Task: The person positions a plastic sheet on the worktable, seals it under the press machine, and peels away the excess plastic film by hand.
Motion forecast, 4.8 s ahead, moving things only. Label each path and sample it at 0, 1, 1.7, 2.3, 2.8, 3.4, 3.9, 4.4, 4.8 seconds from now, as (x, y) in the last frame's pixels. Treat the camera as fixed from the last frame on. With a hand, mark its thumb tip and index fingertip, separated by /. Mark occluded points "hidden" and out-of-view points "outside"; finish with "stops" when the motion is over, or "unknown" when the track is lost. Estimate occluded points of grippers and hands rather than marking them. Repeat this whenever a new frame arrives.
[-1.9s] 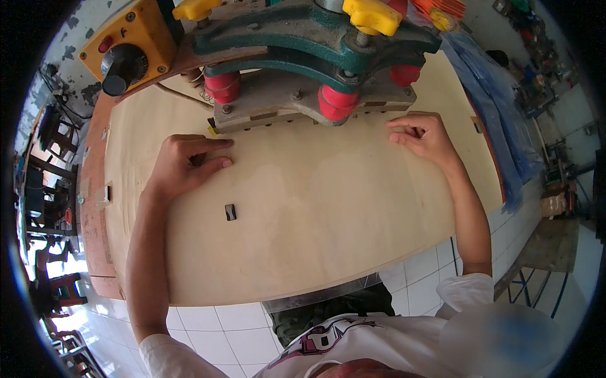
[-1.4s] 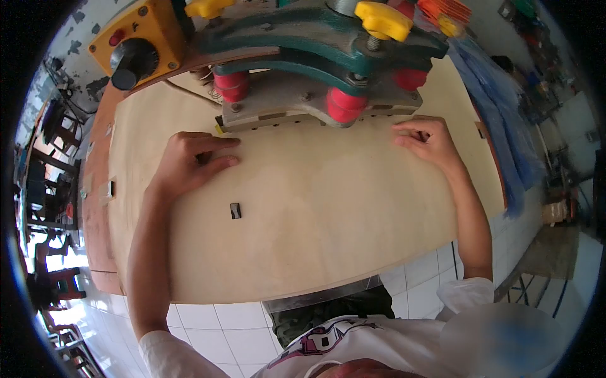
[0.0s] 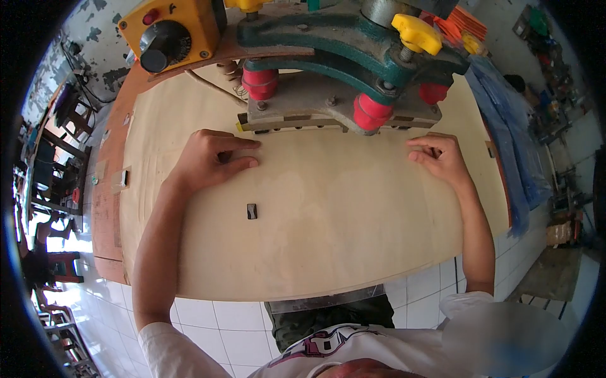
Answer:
left hand: (252, 164)/(254, 146) (253, 164)/(254, 147) (252, 164)/(254, 147) (252, 164)/(253, 148) (252, 164)/(254, 147) (252, 164)/(254, 147) (252, 164)/(253, 148) (237, 151)/(235, 151) (235, 152)/(234, 152)
right hand: (411, 157)/(411, 143) (411, 157)/(411, 143) (411, 157)/(411, 143) (411, 157)/(410, 143) (411, 156)/(411, 143) (411, 157)/(411, 144) (411, 156)/(411, 143) (418, 148)/(421, 148) (419, 150)/(430, 157)

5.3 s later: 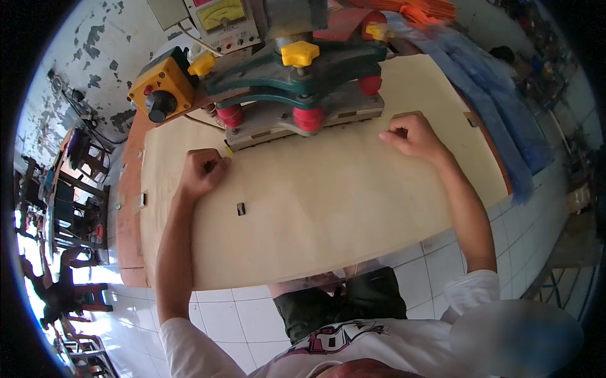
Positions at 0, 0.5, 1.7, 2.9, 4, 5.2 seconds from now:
right hand: (385, 135)/(401, 137) (401, 118)/(418, 127) (400, 121)/(418, 129) (516, 167)/(522, 152) (515, 164)/(526, 151) (546, 150)/(543, 156)

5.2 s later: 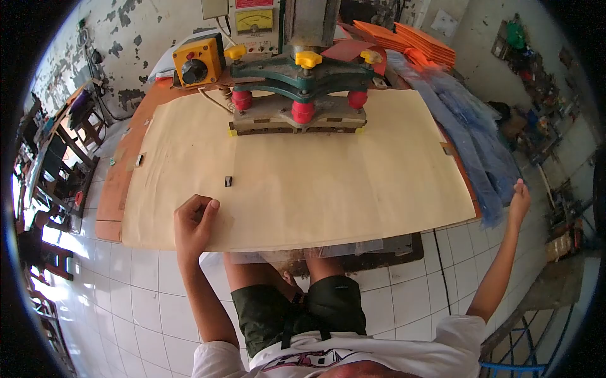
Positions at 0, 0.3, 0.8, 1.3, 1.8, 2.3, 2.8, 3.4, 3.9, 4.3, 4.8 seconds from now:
long clear plastic strip: hidden (474, 144) (326, 238) (327, 259) (291, 266) (297, 253) (312, 204) (310, 160) (314, 158) (310, 159) (301, 150)
left hand: (214, 201)/(213, 210) (211, 201)/(208, 197) (333, 280)/(352, 269) (301, 303)/(299, 296) (137, 328)/(139, 308) (88, 300)/(88, 288) (90, 226)/(94, 220) (118, 155)/(123, 157) (107, 162)/(114, 164) (108, 162)/(113, 167) (106, 166)/(111, 172)
right hand: (518, 179)/(515, 186) (507, 196)/(498, 199) (362, 251)/(366, 247) (337, 269)/(337, 260) (369, 237)/(381, 231) (420, 202)/(423, 196) (466, 163)/(468, 160) (454, 123)/(455, 125) (476, 134)/(472, 138) (473, 140)/(472, 136) (476, 134)/(474, 130)

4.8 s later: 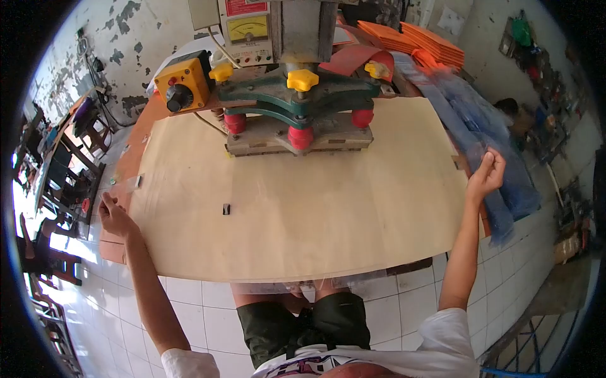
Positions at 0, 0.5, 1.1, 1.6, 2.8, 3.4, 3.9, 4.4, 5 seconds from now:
long clear plastic strip: (298, 184) (299, 184) (321, 190) (325, 187) (270, 200) (281, 197) (299, 195) (325, 195) (318, 186)
left hand: (104, 192)/(110, 196) (101, 197)/(107, 198) (96, 200)/(97, 204) (99, 195)/(101, 199) (116, 188)/(127, 193) (137, 186)/(144, 192) (136, 185)/(141, 186) (130, 180)/(137, 186) (122, 183)/(129, 187)
right hand: (490, 153)/(488, 148) (488, 152)/(485, 148) (477, 149)/(476, 152) (486, 149)/(486, 149) (505, 158)/(503, 156) (501, 166)/(500, 163) (502, 164)/(502, 161) (499, 158)/(498, 158) (495, 157)/(495, 155)

